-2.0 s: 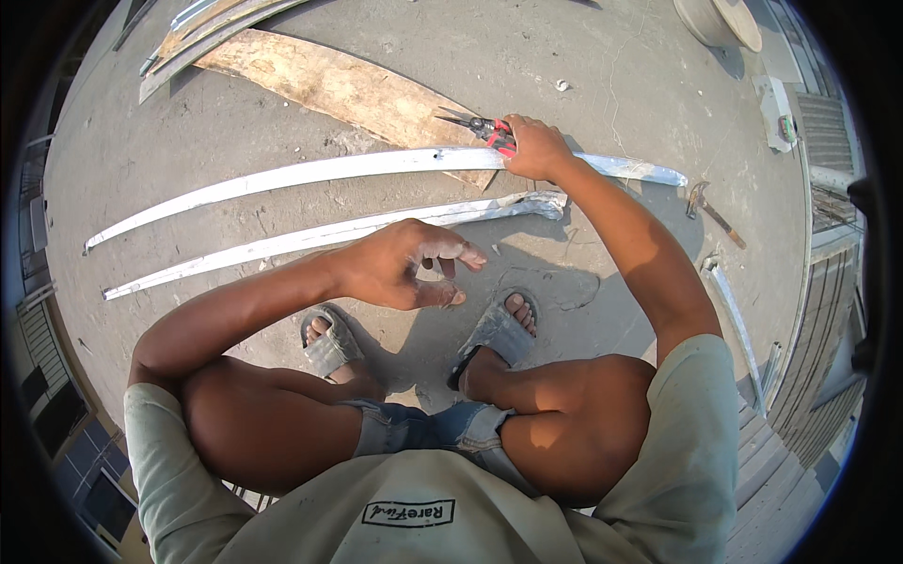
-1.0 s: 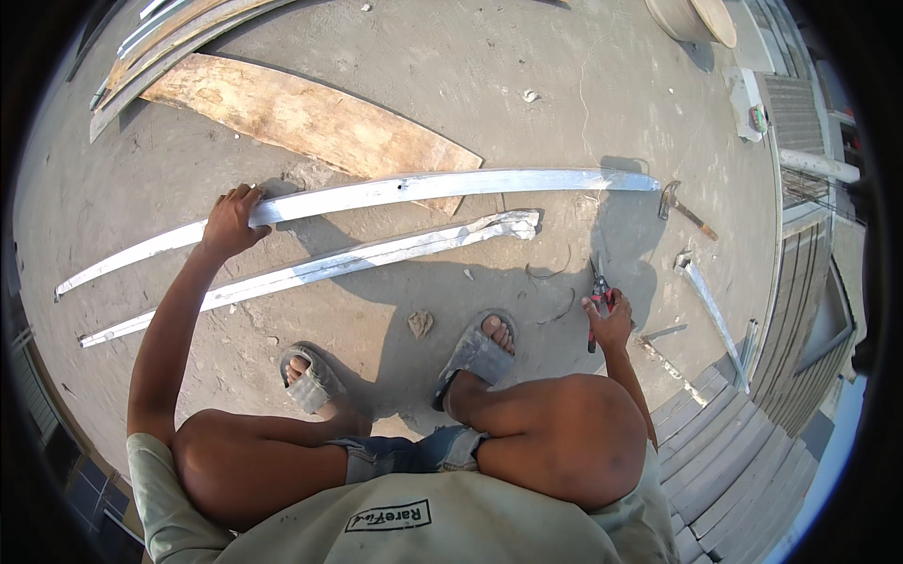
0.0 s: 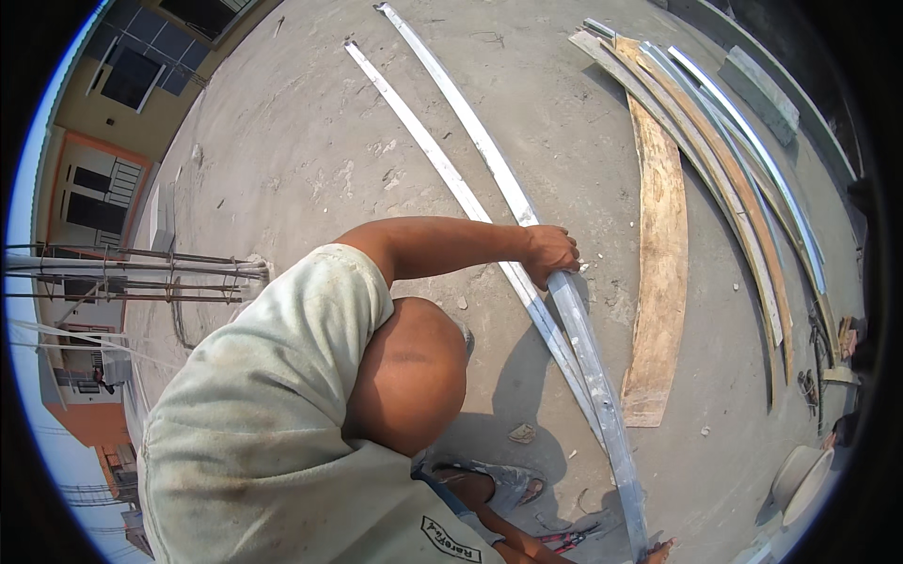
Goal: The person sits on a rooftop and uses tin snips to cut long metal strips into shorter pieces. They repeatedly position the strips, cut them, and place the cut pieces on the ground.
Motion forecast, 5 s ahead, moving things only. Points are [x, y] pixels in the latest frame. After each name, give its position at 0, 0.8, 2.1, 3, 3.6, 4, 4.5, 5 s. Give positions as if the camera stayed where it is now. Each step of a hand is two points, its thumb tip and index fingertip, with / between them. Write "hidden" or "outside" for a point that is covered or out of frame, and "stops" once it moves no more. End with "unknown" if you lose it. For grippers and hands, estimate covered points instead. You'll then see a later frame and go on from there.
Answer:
long silver metal strip: [529, 226] [482, 183] [529, 216] [574, 223] [631, 75] outside [601, 77] [558, 30]
left hand: [545, 283]/[562, 272] [474, 188]/[493, 176] [516, 244]/[546, 225] [661, 502]/[699, 483] [623, 110]/[627, 64] unknown
right hand: [665, 487]/[666, 487] [677, 479]/[669, 487] [617, 450]/[637, 448] [650, 397]/[664, 378] unknown

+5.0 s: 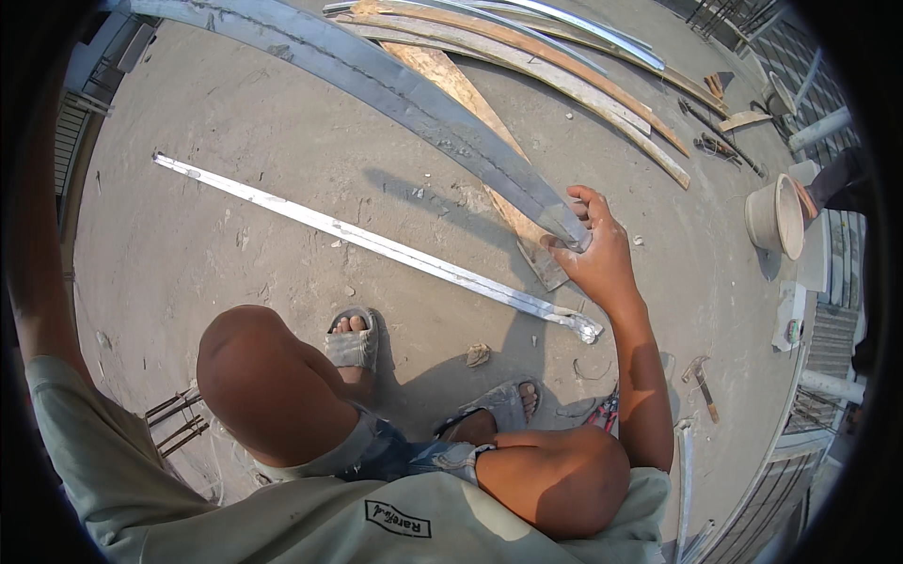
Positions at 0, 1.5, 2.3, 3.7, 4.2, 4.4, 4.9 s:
red-handled tin snips: [602, 413] [602, 413] [607, 415] [630, 307] [650, 305] [650, 304] [650, 325]
long silver metal strip: [289, 35] [469, 228] [452, 204] [415, 201] [423, 191] stops
right hand: [541, 246]/[569, 196] [609, 397]/[637, 395] [578, 434]/[612, 428] [641, 345]/[649, 311] [664, 337]/[667, 300] [662, 336]/[666, 297] [647, 362]/[668, 317]

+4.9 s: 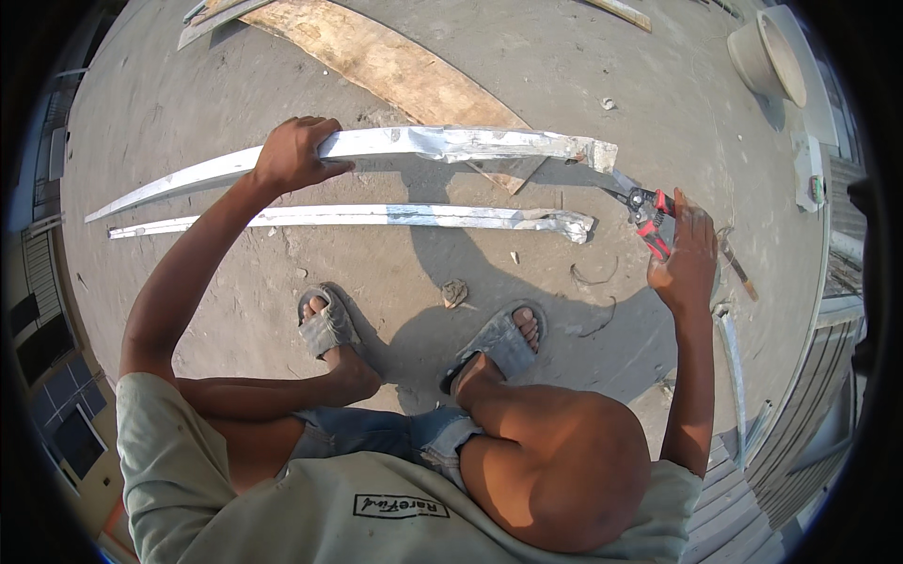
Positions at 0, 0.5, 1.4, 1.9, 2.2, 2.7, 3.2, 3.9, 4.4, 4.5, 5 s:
red-handled tin snips: [648, 213] [590, 229] [581, 238] [576, 257] [575, 255] [570, 278] [573, 278] [572, 275] [575, 275] [575, 278] [575, 284]
long silver metal strip: [313, 148] [322, 149] [306, 161] [314, 172] [324, 170] [320, 185] [321, 190] stops
left hand: [342, 168]/[335, 139] [340, 157]/[333, 131] [321, 165]/[330, 137] [356, 202]/[353, 158] [364, 190]/[355, 159] [362, 200]/[355, 172] [371, 209]/[363, 179] [500, 226]/[490, 171] [423, 230]/[412, 191] [428, 232]/[413, 189] [434, 226]/[417, 185]
right hand: [659, 254]/[671, 194] [575, 271]/[579, 230] [568, 273]/[573, 239] [562, 285]/[572, 264] [561, 276]/[578, 246] [551, 307]/[562, 285] [555, 305]/[563, 282] [558, 303]/[564, 286] [561, 303]/[567, 273] [559, 307]/[567, 274] [556, 304]/[566, 291]

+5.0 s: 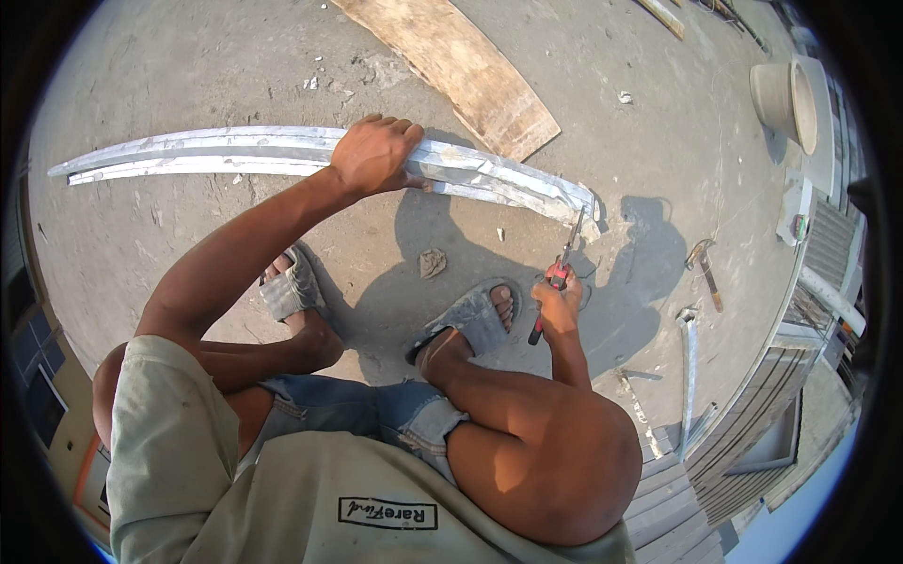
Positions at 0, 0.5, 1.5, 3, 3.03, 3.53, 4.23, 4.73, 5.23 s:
red-handled tin snips: [559, 271] [574, 270] [552, 273] [529, 312] [528, 311] [524, 286] [522, 283] [523, 281] [536, 266]
left hand: [421, 190]/[408, 142] [413, 176]/[407, 148] [406, 174]/[399, 146] [352, 169]/[351, 142] [353, 171]/[351, 143] [366, 171]/[360, 141] [366, 167]/[357, 139] [365, 164]/[356, 137] [356, 180]/[355, 153]
right hand: [535, 287]/[547, 274] [548, 285]/[561, 264] [528, 284]/[542, 255] [503, 361]/[511, 312] [501, 361]/[511, 312] [496, 329]/[507, 295] [491, 324]/[510, 289] [487, 319]/[509, 285] [511, 300]/[534, 258]

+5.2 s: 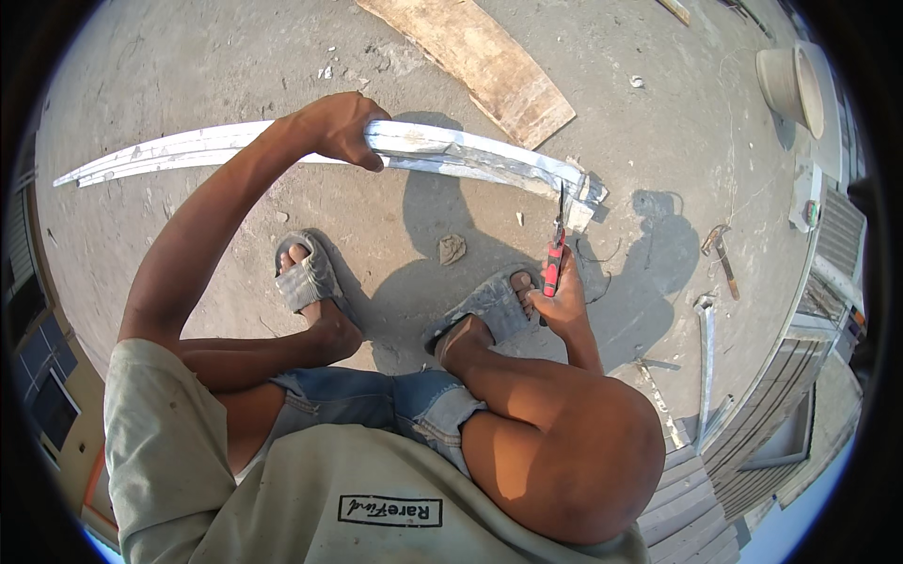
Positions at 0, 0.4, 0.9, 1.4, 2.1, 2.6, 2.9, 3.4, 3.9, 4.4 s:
red-handled tin snips: [556, 251] [550, 233] [539, 242] [555, 261] [551, 246] [542, 235] [541, 227] [549, 225] [553, 221] [550, 231]
long silver metal strip: [303, 135] [301, 125] [297, 129] [288, 142] [306, 117] [306, 110] [308, 103] [304, 98] [305, 107] [302, 116]
left hand: [373, 167]/[371, 140] [378, 138]/[376, 113] [368, 142]/[367, 119] [377, 179]/[366, 167] [383, 148]/[376, 125] [380, 147]/[380, 122] [368, 148]/[370, 127] [371, 136]/[383, 104] [371, 113]/[382, 91] [377, 124]/[381, 103]
right hand: [531, 286]/[553, 244] [525, 265]/[542, 240] [516, 268]/[527, 256] [530, 306]/[532, 282] [528, 279]/[532, 264] [518, 276]/[524, 237] [514, 264]/[529, 220] [529, 256]/[526, 212] [540, 249]/[529, 224] [534, 258]/[530, 250]

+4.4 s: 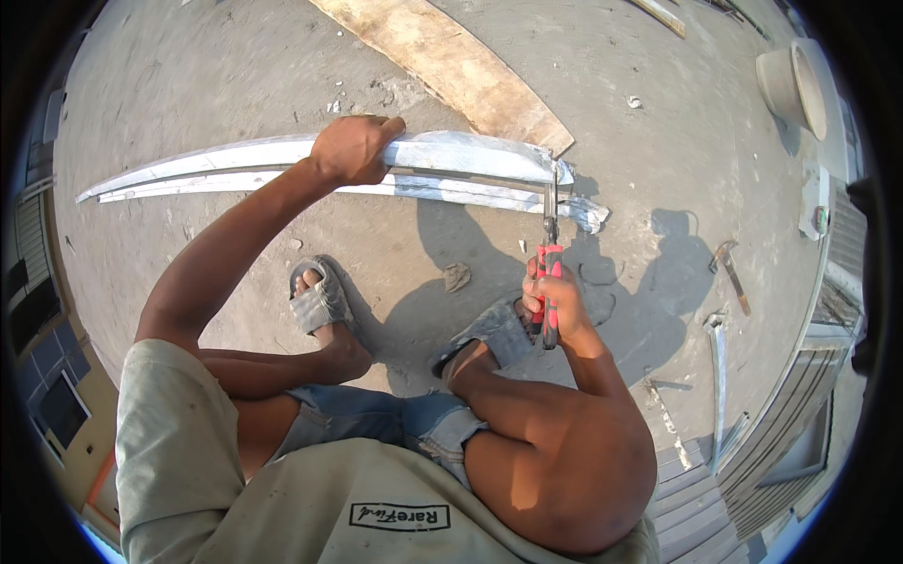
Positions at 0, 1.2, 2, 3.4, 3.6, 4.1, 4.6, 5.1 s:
red-handled tin snips: [549, 257] [569, 276] [560, 302] [525, 324] [560, 293] [623, 246] [623, 243] [603, 230]
long silver metal strip: [313, 149] [315, 168] [321, 208] [329, 170] [326, 167] [322, 186] stops
left hand: [384, 157]/[387, 137] [394, 203]/[400, 166] [420, 235]/[429, 204] [429, 173]/[424, 141] [428, 176]/[422, 143] [415, 192]/[417, 157] [412, 194]/[418, 162] [418, 196]/[420, 166]
right hand: [533, 283]/[531, 276] [558, 305]/[556, 291] [543, 317]/[548, 307] [547, 354]/[521, 308] [543, 344]/[533, 294] [659, 290]/[648, 233] [661, 282]/[650, 224] [642, 273]/[631, 203]

